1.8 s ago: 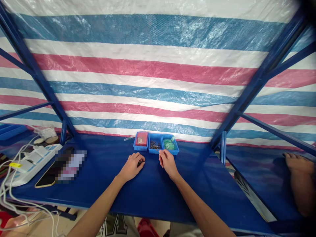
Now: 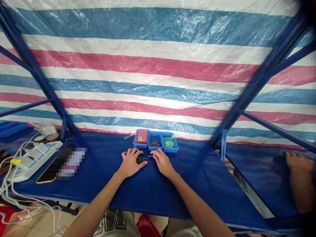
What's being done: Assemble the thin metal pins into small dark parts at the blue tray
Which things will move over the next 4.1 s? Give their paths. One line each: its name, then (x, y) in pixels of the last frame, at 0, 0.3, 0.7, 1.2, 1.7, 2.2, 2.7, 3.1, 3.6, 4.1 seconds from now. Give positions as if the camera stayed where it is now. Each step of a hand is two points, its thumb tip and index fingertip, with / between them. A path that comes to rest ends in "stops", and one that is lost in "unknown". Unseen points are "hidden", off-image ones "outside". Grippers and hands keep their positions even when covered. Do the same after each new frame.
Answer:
thin metal pin: (150, 156) (154, 151) (155, 151) (156, 148) (158, 149) (157, 148) (157, 150) (156, 149) (159, 151) (156, 153)
left hand: (146, 161)/(144, 154) (146, 160)/(143, 156) (145, 159)/(146, 159) (146, 161)/(146, 159) (146, 161)/(146, 159) (146, 161)/(145, 160) (146, 161)/(149, 161) (147, 162)/(146, 162) (146, 161)/(148, 160) (146, 161)/(150, 159)
right hand: (155, 154)/(150, 155) (157, 152)/(154, 153) (157, 151)/(157, 153) (157, 150)/(156, 151) (159, 150)/(157, 151) (158, 149)/(157, 150) (159, 151)/(157, 152) (159, 151)/(157, 150) (160, 150)/(158, 151) (157, 152)/(158, 154)

